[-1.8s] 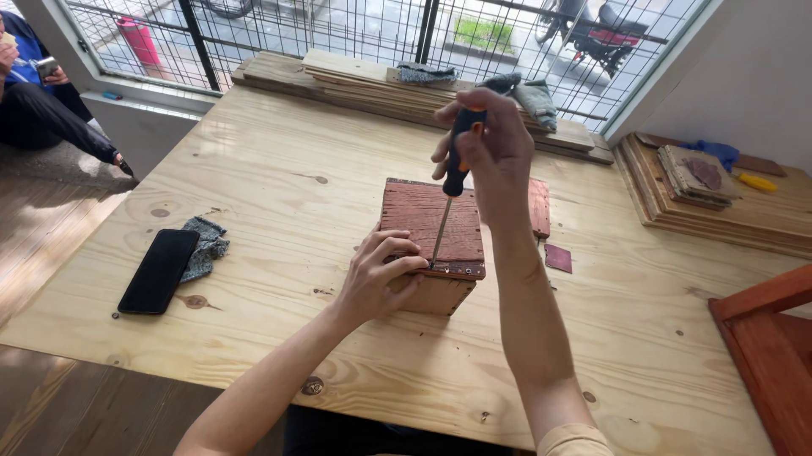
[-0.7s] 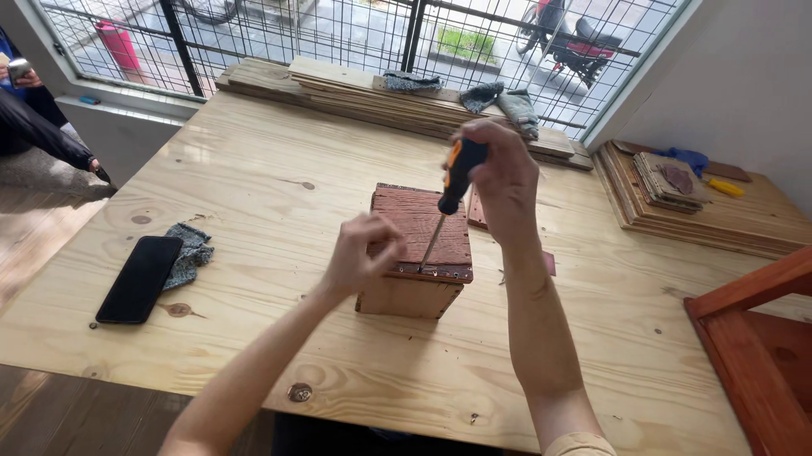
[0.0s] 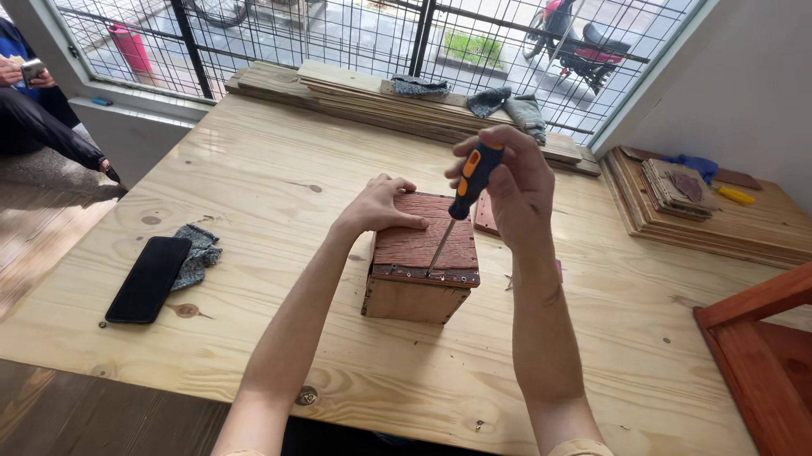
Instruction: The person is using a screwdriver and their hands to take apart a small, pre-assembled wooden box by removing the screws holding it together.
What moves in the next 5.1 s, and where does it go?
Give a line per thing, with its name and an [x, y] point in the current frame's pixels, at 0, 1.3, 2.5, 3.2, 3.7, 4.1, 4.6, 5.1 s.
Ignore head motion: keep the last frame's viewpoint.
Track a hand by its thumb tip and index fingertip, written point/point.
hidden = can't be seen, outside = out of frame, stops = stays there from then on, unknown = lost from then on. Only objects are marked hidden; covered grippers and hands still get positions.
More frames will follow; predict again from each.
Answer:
black and orange screwdriver: [464, 200] [457, 208] [450, 197] [458, 214] [461, 207] [455, 197] [428, 192] [429, 192]
right hand: [496, 169]/[488, 133] [490, 145]/[468, 161] [485, 142]/[463, 145] [483, 158]/[472, 165] [491, 142]/[480, 147] [468, 139]/[463, 128] [458, 125]/[456, 118] [454, 128]/[451, 119]

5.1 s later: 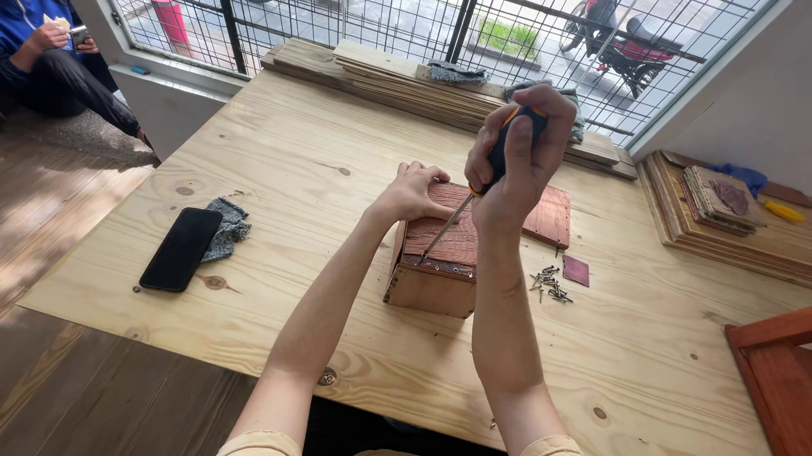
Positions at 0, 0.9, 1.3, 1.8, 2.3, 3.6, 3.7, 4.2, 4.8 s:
black and orange screwdriver: [483, 182] [482, 180] [478, 183] [484, 183] [501, 217] [536, 207] [531, 212] [549, 201] [529, 193]
small reddish wooden box: [438, 250] [437, 249] [436, 251] [438, 247] [430, 257] [434, 234] stops
left hand: [457, 219]/[451, 181] [461, 221]/[452, 181] [461, 221]/[454, 182] [425, 181]/[427, 171] [379, 202]/[390, 195] [465, 282]/[474, 263] [466, 279]/[476, 260] [466, 278]/[476, 261] [465, 275]/[469, 260]
right hand: [518, 116]/[514, 107] [518, 111]/[512, 101] [510, 117]/[504, 103] [530, 124]/[525, 101] [561, 160]/[562, 147] [608, 155]/[599, 131] [589, 156]/[581, 137] [625, 143]/[616, 126] [552, 138]/[581, 110]

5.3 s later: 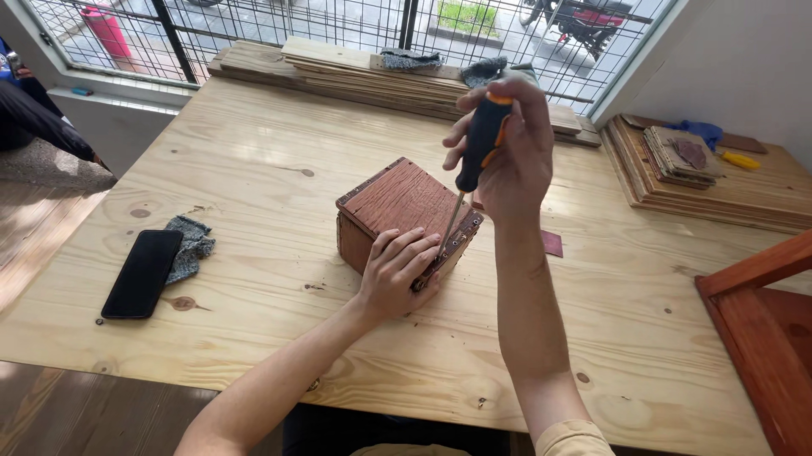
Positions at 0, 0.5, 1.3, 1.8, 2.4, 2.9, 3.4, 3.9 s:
right hand: [519, 119]/[495, 94] [488, 117]/[509, 93] [517, 122]/[494, 93] [498, 123]/[507, 84] [535, 112]/[508, 90] [547, 121]/[480, 122] [505, 114]/[477, 104] [506, 101]/[497, 90]

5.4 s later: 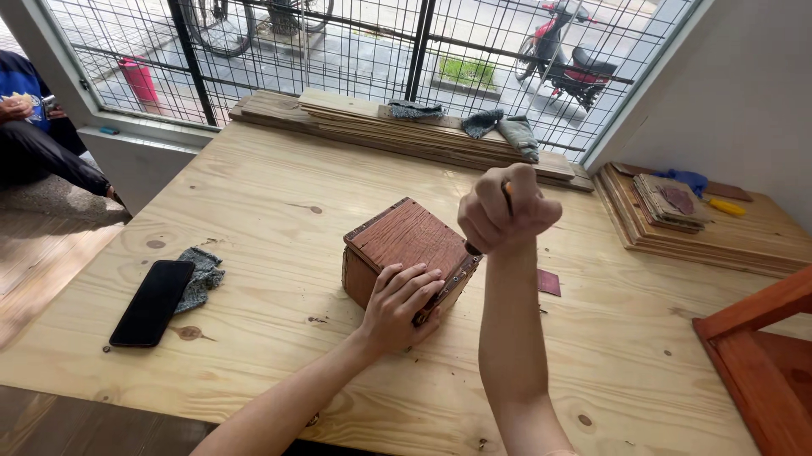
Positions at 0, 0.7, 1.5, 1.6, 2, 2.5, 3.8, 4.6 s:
black and orange screwdriver: [476, 243] [473, 220] [486, 240] [473, 230] [476, 241] [473, 246] [456, 225] [471, 218]
right hand: [517, 192]/[506, 210] [485, 162]/[479, 173] [528, 179]/[513, 209] [535, 165]/[518, 196] [498, 193]/[496, 213] [494, 207]/[495, 221] [484, 157]/[461, 172] [513, 148]/[491, 166]

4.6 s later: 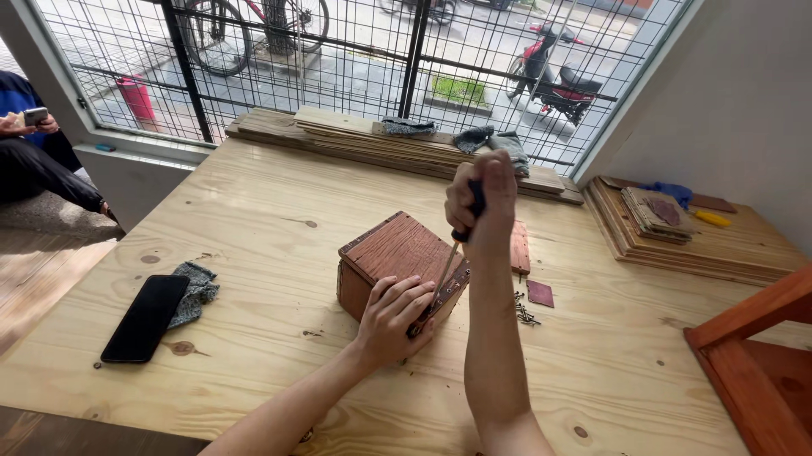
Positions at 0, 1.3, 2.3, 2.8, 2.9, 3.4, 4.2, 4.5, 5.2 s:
black and orange screwdriver: [462, 232] [509, 220] [470, 214] [470, 209] [467, 209] [470, 212] [469, 215] [460, 215] [468, 214]
left hand: [434, 319]/[434, 295] [376, 292]/[395, 283] [439, 288]/[437, 284] [439, 290]/[437, 279] [438, 294]/[437, 280] [437, 297]/[428, 269] stops
right hand: [501, 163]/[480, 181] [564, 155]/[551, 152] [489, 159]/[480, 143] [480, 163]/[490, 140] [498, 165]/[490, 140] [486, 170]/[492, 141] [486, 175]/[488, 147] [473, 181]/[474, 150] [495, 175]/[494, 154]

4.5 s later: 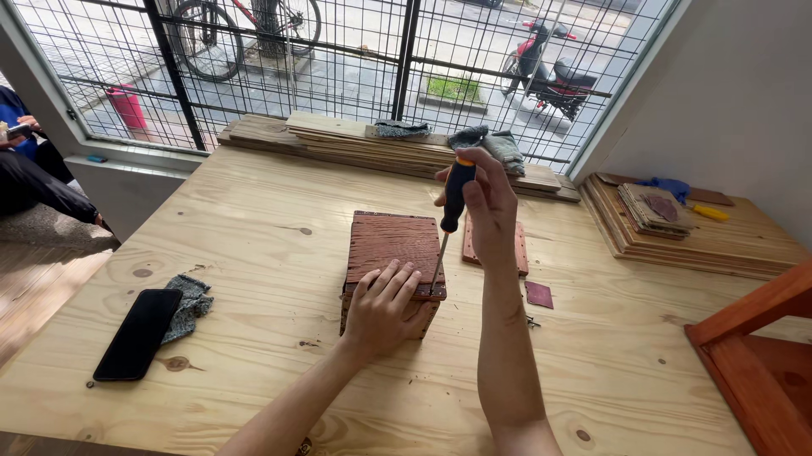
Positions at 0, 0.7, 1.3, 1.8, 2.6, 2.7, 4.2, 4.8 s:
black and orange screwdriver: [450, 219] [459, 218] [451, 220] [468, 238] [445, 219] [456, 230] [461, 215] [457, 315]
left hand: [430, 302]/[420, 273] [429, 303]/[421, 273] [428, 303]/[420, 274] [427, 303]/[419, 273] [426, 298]/[417, 271] [426, 298]/[417, 271] [425, 299]/[420, 269] [406, 225]/[392, 215]
right hand: [462, 184]/[462, 153] [485, 177]/[483, 156] [469, 161]/[462, 172] [502, 173]/[489, 197] [459, 159]/[454, 169] [466, 178]/[465, 187] [476, 164]/[479, 145] [439, 322]/[449, 306]

